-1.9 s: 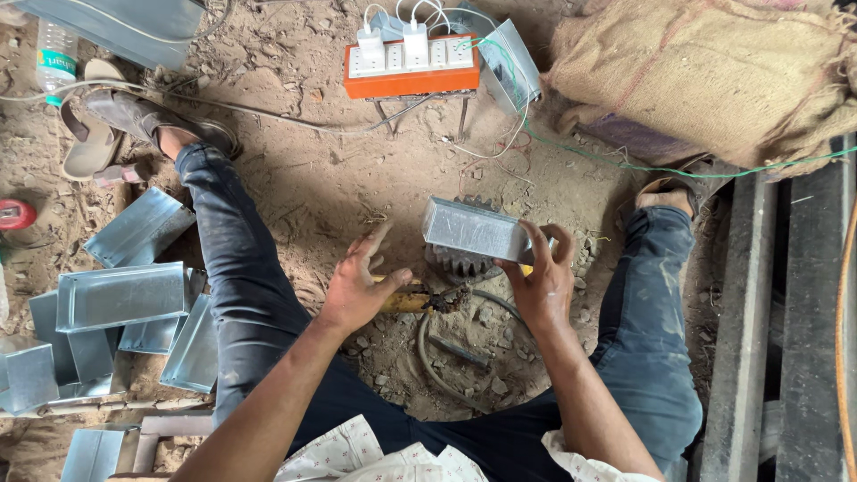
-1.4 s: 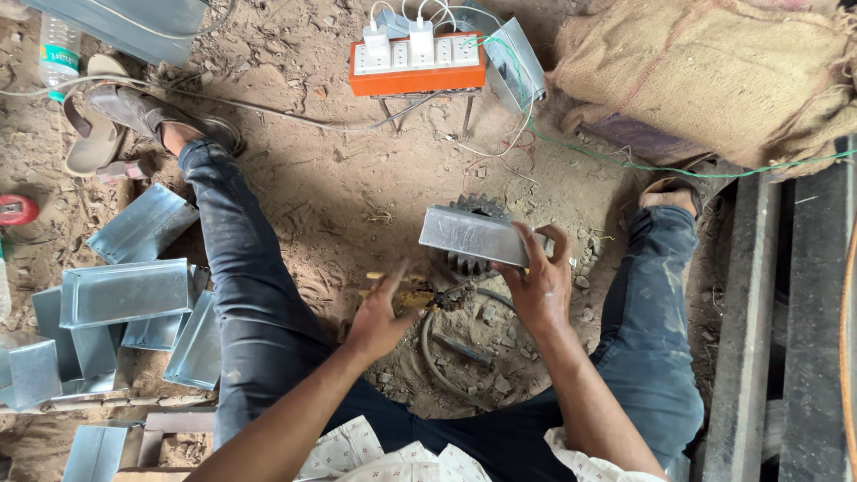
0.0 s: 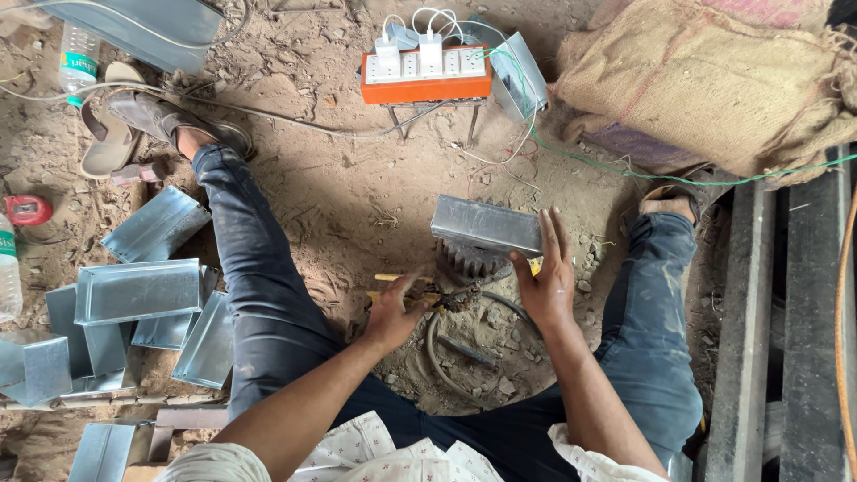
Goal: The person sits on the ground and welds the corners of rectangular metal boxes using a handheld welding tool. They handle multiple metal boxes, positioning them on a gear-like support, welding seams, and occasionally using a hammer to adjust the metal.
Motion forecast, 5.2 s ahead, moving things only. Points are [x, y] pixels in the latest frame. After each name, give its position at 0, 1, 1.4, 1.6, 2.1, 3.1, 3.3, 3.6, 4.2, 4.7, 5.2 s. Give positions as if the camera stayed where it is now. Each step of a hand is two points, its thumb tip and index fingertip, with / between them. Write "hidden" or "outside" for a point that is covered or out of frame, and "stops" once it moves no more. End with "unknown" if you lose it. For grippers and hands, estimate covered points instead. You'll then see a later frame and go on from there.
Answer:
left hand: [427, 305]/[421, 268] [427, 304]/[423, 269] [426, 304]/[422, 270] [426, 304]/[423, 270] [427, 302]/[423, 269] [421, 288]/[417, 256] [420, 280]/[419, 254] [458, 266]/[460, 225] [473, 256]/[493, 196] stops
right hand: [512, 252]/[544, 213] [510, 253]/[547, 213] [509, 253]/[550, 212] [509, 254]/[550, 212] [511, 255]/[551, 213] [515, 256]/[556, 212] [519, 256]/[562, 211] [517, 255]/[561, 212] [518, 256]/[554, 215] [519, 255]/[573, 213] [519, 255]/[557, 221]

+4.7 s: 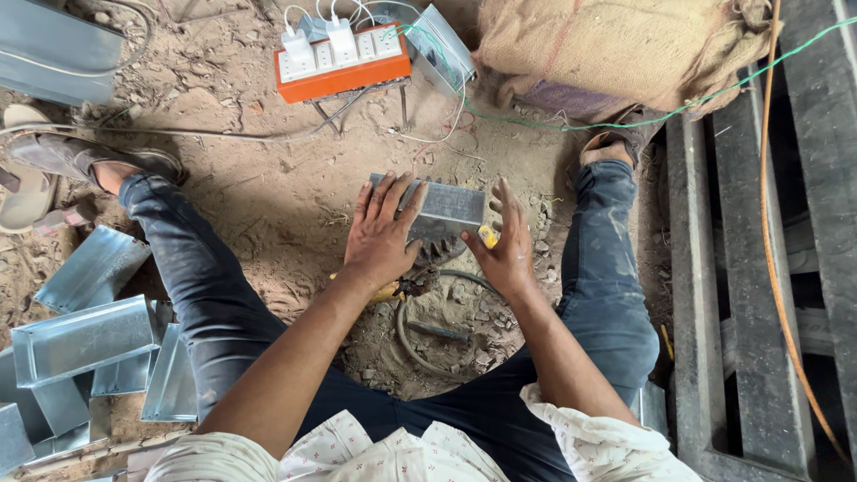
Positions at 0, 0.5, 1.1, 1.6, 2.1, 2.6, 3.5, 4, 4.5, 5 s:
black and yellow welding electrode holder: hidden hidden [508, 264] [508, 264] [508, 264] [508, 264] [515, 271] [516, 269] [508, 272] [495, 282]
left hand: [419, 246]/[421, 181] [423, 245]/[422, 179] [423, 241]/[424, 179] [423, 242]/[427, 179] [398, 289]/[391, 243] [376, 280]/[372, 252] [368, 282]/[368, 258] [367, 282]/[364, 258] stops
right hand: [464, 235]/[506, 182] [466, 235]/[496, 193] [471, 255]/[498, 202] [484, 251]/[513, 206] [494, 242]/[518, 204] [521, 243]/[525, 234] [513, 255]/[523, 262] [516, 252]/[524, 264] [515, 248]/[520, 254] [512, 249]/[504, 259]

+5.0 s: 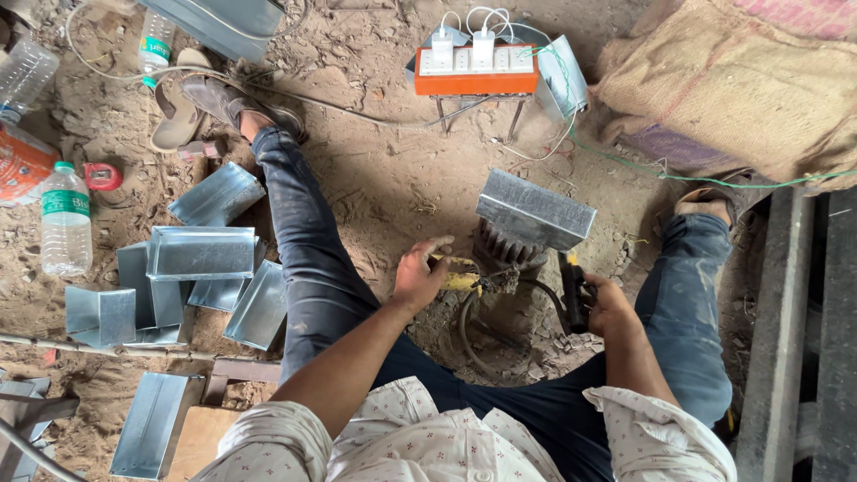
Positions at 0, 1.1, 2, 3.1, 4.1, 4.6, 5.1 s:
black and yellow welding electrode holder: [573, 291] [597, 286] [593, 292] [592, 289] [581, 289] stops
left hand: [446, 261]/[450, 239] [485, 301]/[494, 287] [481, 299]/[490, 285] [465, 272]/[469, 257] [453, 266]/[458, 248] [438, 255]/[441, 239] [444, 244]/[442, 251]
right hand: [586, 272]/[575, 280] [607, 262]/[606, 273] [596, 271]/[592, 281] [596, 270]/[592, 281] [576, 296]/[587, 301] [595, 267]/[605, 263] [514, 316]/[516, 307]

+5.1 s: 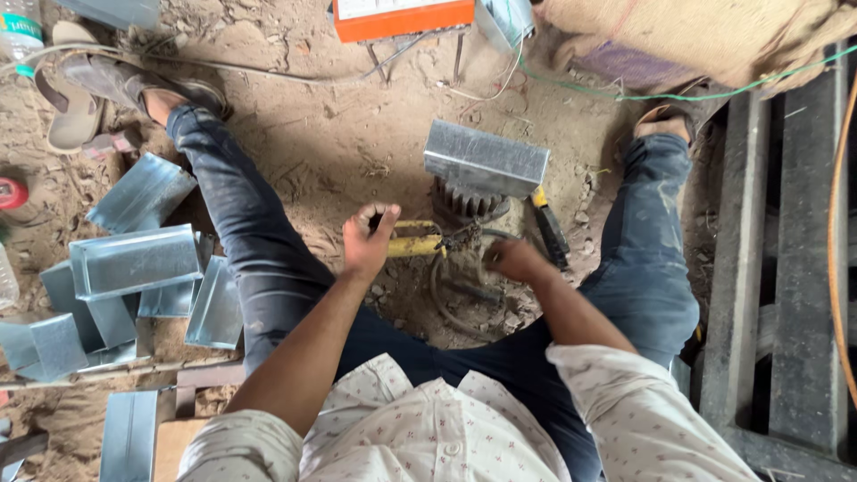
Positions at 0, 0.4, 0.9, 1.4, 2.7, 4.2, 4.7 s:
left hand: [396, 208]/[395, 216] [389, 204]/[389, 223] [379, 194]/[377, 183] [168, 281]/[151, 273] [265, 292]/[255, 273] [391, 278]/[398, 258] [393, 293]/[401, 279]
right hand: [485, 267]/[485, 258] [471, 296]/[473, 276] [473, 284]/[478, 276] [473, 274]/[476, 265] [486, 287]/[497, 289] [657, 380]/[667, 361] [425, 308]/[428, 302]

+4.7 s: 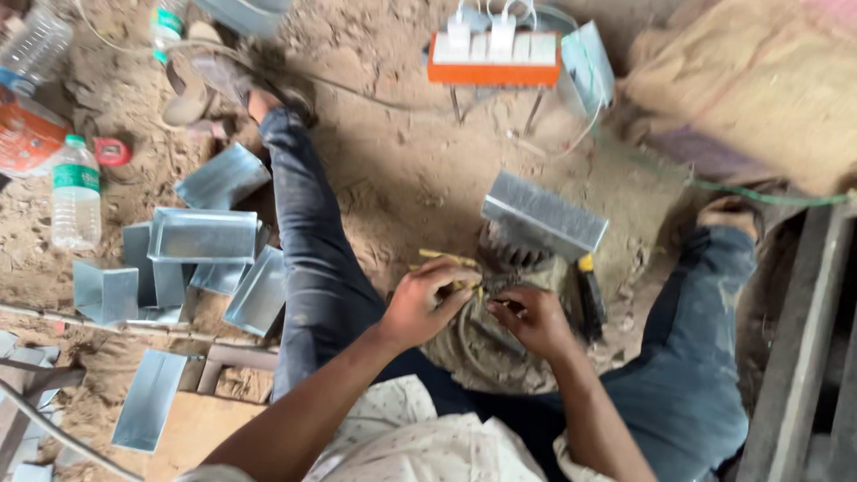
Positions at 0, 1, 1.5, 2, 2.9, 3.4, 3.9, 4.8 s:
rectangular galvanized metal box: [544, 214] [544, 214] [544, 214] [544, 148] [526, 101] stops
dark steel chisel bar used as a hammer: [527, 275] [527, 275] [520, 264] [512, 253] outside [686, 60] [609, 88] [653, 126]
left hand: [466, 295]/[474, 280] [463, 326]/[460, 311] [553, 200]/[570, 146] [544, 169]/[553, 135] [549, 151]/[530, 144] [547, 148]/[527, 147] [547, 153]/[528, 148] [545, 153]/[529, 159]
right hand: [491, 307]/[493, 300] [499, 280]/[499, 271] [501, 271]/[496, 263] [518, 277]/[518, 264] [850, 73]/[837, 60] [640, 67]/[658, 69] [574, 84]/[592, 81] [626, 123]/[637, 125]

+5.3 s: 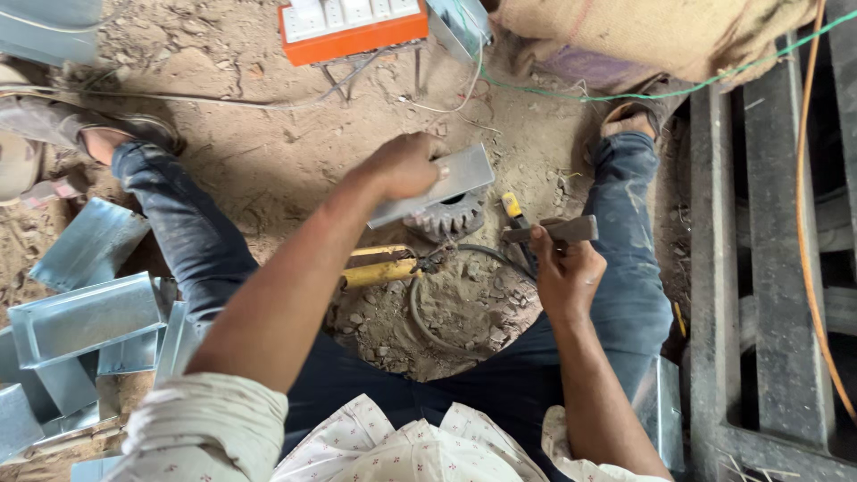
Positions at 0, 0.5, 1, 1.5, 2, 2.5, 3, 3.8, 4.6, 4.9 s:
rectangular galvanized metal box: [431, 185] [424, 171] [427, 174] [427, 170] [425, 171] [425, 179] [475, 154] [417, 182] [410, 170] [415, 169]
dark steel chisel bar used as a hammer: [552, 232] [652, 168] [541, 174] [539, 158] [528, 170] [490, 308] [470, 318] [482, 309] [622, 171] [516, 154]
left hand: [439, 180]/[444, 162] [459, 157]/[454, 150] [459, 161]/[451, 162] [459, 162]/[452, 160] [462, 163]/[457, 157] [448, 205]/[452, 168] [460, 207]/[446, 156] [454, 174]/[449, 149] [413, 191]/[433, 146] [414, 188]/[439, 153]
right hand: [538, 228]/[545, 226] [603, 174]/[611, 171] [515, 161]/[524, 159] [507, 167]/[512, 165] [510, 170]/[522, 157] [481, 307]/[487, 303] [467, 323]/[479, 327] [476, 311]/[486, 311] [583, 187]/[585, 183] [505, 143]/[502, 141]

